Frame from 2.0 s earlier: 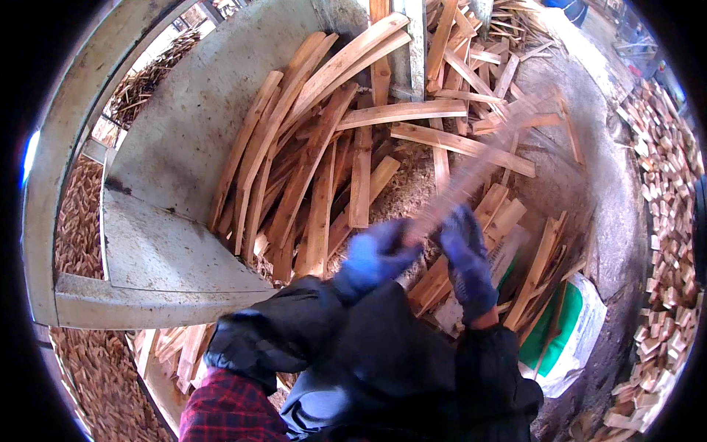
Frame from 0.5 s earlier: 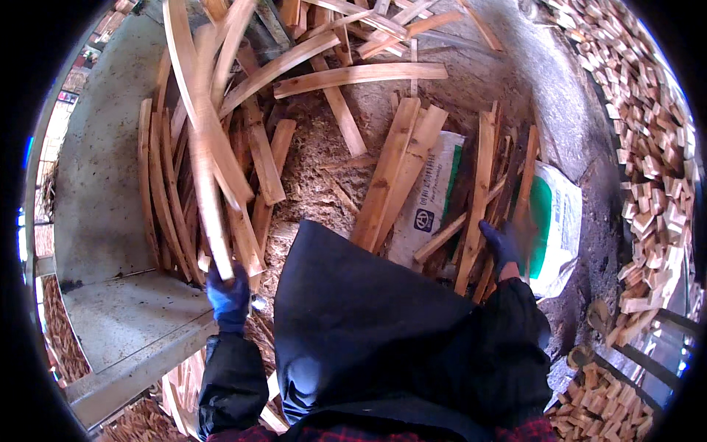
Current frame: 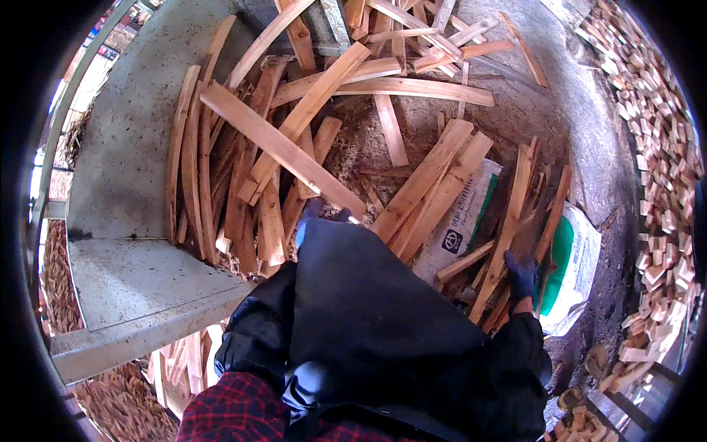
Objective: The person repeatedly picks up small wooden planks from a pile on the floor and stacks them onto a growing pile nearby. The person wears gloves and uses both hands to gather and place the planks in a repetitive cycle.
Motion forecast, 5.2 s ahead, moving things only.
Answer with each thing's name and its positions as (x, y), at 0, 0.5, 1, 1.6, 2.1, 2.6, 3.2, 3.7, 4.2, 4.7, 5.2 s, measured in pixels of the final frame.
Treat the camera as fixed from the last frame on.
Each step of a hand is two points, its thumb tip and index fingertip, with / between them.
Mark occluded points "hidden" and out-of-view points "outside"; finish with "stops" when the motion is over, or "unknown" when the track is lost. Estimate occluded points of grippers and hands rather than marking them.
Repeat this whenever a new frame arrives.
wide wooden plank: (282, 149) (300, 152) (422, 175) (409, 183) (409, 183) (409, 183) (409, 183) hidden hidden hidden hidden
light wooden plank: (307, 116) (307, 116) (307, 116) (388, 139) (374, 180) (374, 180) (374, 180) hidden hidden hidden hidden
brown wooden plank: (252, 138) (252, 138) (252, 138) (252, 138) (255, 120) (387, 157) (395, 170) (395, 170) hidden hidden hidden
knotty wooden plank: (271, 215) (271, 215) (271, 215) (271, 215) (271, 215) (271, 215) (260, 190) (297, 214) (359, 182) stops
reddish wooden plank: hidden hidden hidden hidden hidden hidden (278, 162) (278, 162) (278, 162) (291, 207) (399, 168)
left hand: (338, 200)/(333, 196) (325, 173)/(318, 171) (384, 225)/(377, 196) (349, 208)/(330, 176) (260, 178)/(234, 170) (353, 225)/(343, 195) (289, 212)/(274, 204) (290, 299)/(268, 270) (321, 207)/(283, 184) (294, 284)/(271, 255) (349, 181)/(314, 156)

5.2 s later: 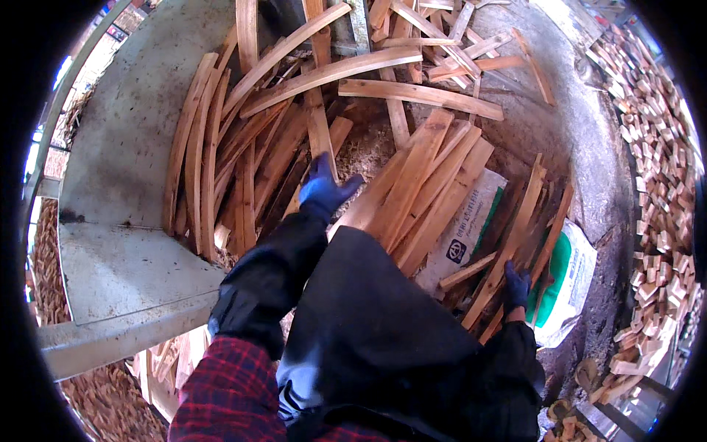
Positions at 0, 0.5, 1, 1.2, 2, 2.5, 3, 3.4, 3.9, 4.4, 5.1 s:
tan wooden plank: (318, 127) (300, 166) (353, 177) (353, 177) (353, 177) (353, 177) (353, 177) (353, 177) hidden hidden hidden
thin bark-edged wood strip: hidden hidden hidden (312, 145) (462, 77) (552, 224) stops
pair of wooden planks: (201, 155) (201, 155) (201, 155) (201, 155) (201, 155) (201, 155) (212, 124) (283, 163) (398, 162) (390, 167) (390, 167)
broad pale wooden plank: hidden hidden hidden hidden hidden hidden (340, 77) (340, 77) (340, 77) (328, 79) (360, 150)
left hand: (358, 184)/(323, 155) (299, 245)/(276, 211) (307, 195)/(292, 179) (296, 187)/(283, 180) (428, 176)/(436, 159) (237, 160)/(198, 150) (226, 187)/(201, 176) (281, 224)/(275, 210) (383, 214)/(366, 179) (358, 94)/(358, 96) (346, 211)/(342, 192)
right hand: (507, 262)/(511, 268) (509, 263)/(513, 264) (509, 265)/(512, 264) (508, 265)/(513, 263) (439, 227)/(451, 196) (519, 264)/(534, 256) (504, 261)/(512, 260) (499, 261)/(511, 263) (454, 245)/(476, 229) (407, 275)/(423, 248) (444, 248)/(448, 236)

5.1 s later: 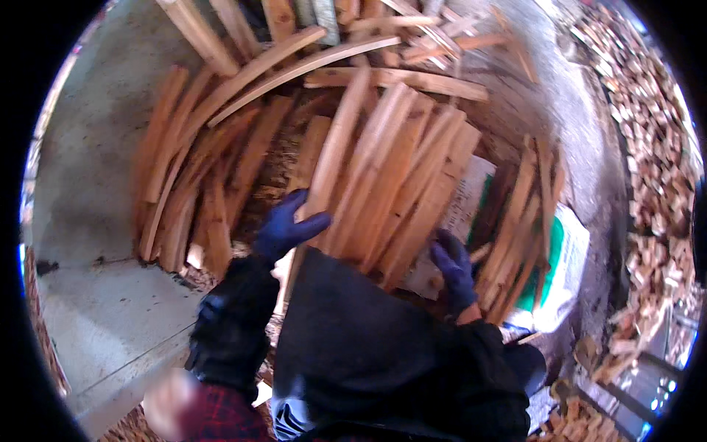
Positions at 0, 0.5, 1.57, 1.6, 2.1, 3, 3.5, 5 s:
broad pale wooden plank: (331, 160) (351, 155) (347, 177) (347, 177) hidden hidden hidden hidden
sawdust-covered wooden plank: (307, 155) (307, 155) (310, 162) (321, 160) hidden hidden hidden hidden
large bundle of wooden planks: hidden hidden (404, 197) (399, 198) (387, 195) (398, 199) (409, 202) hidden
left hand: (323, 221)/(317, 199) (357, 187)/(344, 178) (327, 180)/(299, 157) (334, 179)/(308, 154) (332, 190)/(341, 184) (323, 184)/(343, 184) (319, 179)/(346, 174) unknown
right hand: (435, 250)/(438, 235) (461, 233)/(452, 224) (433, 221)/(448, 213) (435, 221)/(449, 212) (444, 203)/(438, 196) (451, 212)/(430, 214) (470, 219)/(449, 207) unknown

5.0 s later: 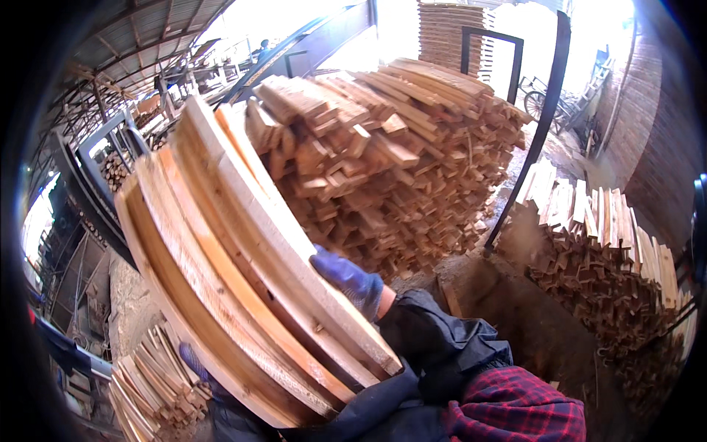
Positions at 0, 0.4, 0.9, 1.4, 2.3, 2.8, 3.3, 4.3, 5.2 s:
large bundle of wooden planks: (249, 271) (413, 115) (393, 92) (389, 83) hidden hidden hidden hidden hidden
left hand: (194, 315)/(217, 298) (308, 84)/(332, 85) (412, 88)/(386, 74) (415, 119)/(408, 104) outside outside outside outside outside
right hand: (304, 256)/(290, 247) (466, 99)/(456, 80) (416, 74)/(408, 69) (414, 122)/(408, 89) (313, 427)/(299, 427) outside outside outside outside

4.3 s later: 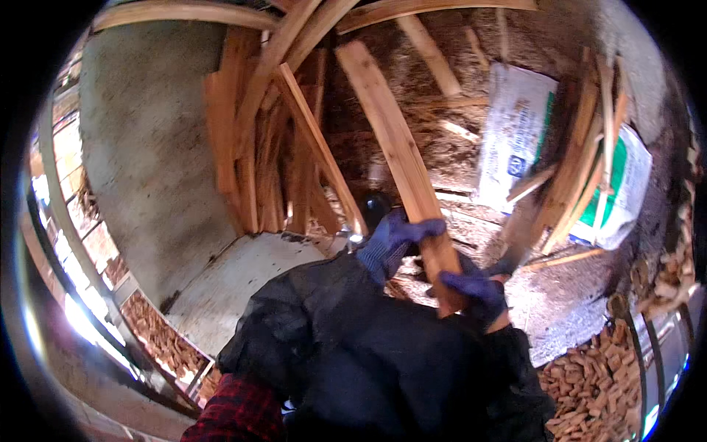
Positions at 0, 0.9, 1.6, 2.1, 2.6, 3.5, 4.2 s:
small bunch of wooden planks: (400, 171) (468, 171) (470, 183) (467, 188) (478, 193) (472, 195) (488, 195)
long wooden plank: (320, 149) (420, 158) hidden hidden hidden hidden hidden
orange-brown wooden plank: hidden (313, 150) (306, 134) (415, 151) hidden hidden hidden
dark-stained wooden plank: hidden hidden hidden hidden (276, 135) (365, 170) (439, 150)
left hand: (431, 222)/(430, 213) (424, 210)/(422, 210) (315, 170)/(290, 159) (421, 157)/(407, 141) (483, 241)/(454, 199) (371, 137)/(380, 133) (443, 90)/(438, 68)
right hand: (439, 270)/(434, 248) (454, 268)/(454, 254) (446, 263)/(448, 250) (449, 262)/(448, 251) (474, 275)/(471, 250) (473, 274)/(449, 252) (483, 270)/(465, 251)

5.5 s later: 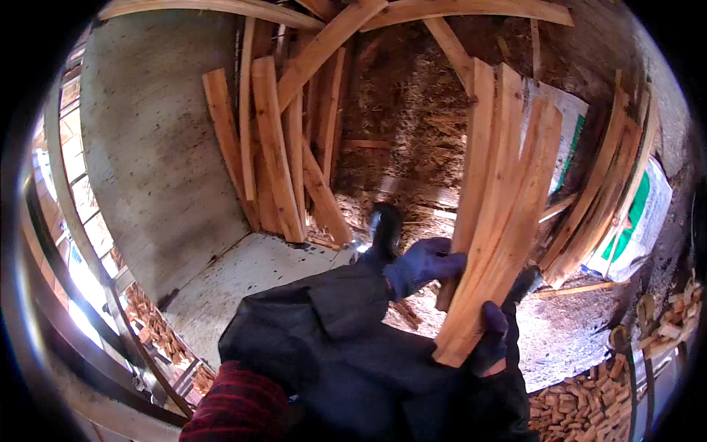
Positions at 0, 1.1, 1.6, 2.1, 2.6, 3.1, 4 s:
small bunch of wooden planks: (506, 215) (507, 220) (518, 219) (516, 208) (516, 204) (513, 208) (509, 207)
narrow pale wooden plank: (276, 149) (356, 161) (498, 205) (481, 191) (478, 186) (473, 186) (476, 181)
smooth wooden plank: hidden (248, 112) (248, 112) (248, 81) (261, 68) (266, 73) (364, 63)
left hand: (466, 262)/(463, 257) (368, 204)/(363, 192) (504, 224)/(497, 222) (275, 130)/(244, 112) (262, 109)/(245, 101) (269, 124)/(251, 108) (311, 114)/(287, 76)
right hand: (490, 308)/(472, 289) (500, 302)/(484, 285) (526, 304)/(505, 287) (531, 308)/(501, 289) (526, 307)/(496, 286) (523, 304)/(494, 285) (512, 306)/(492, 285)

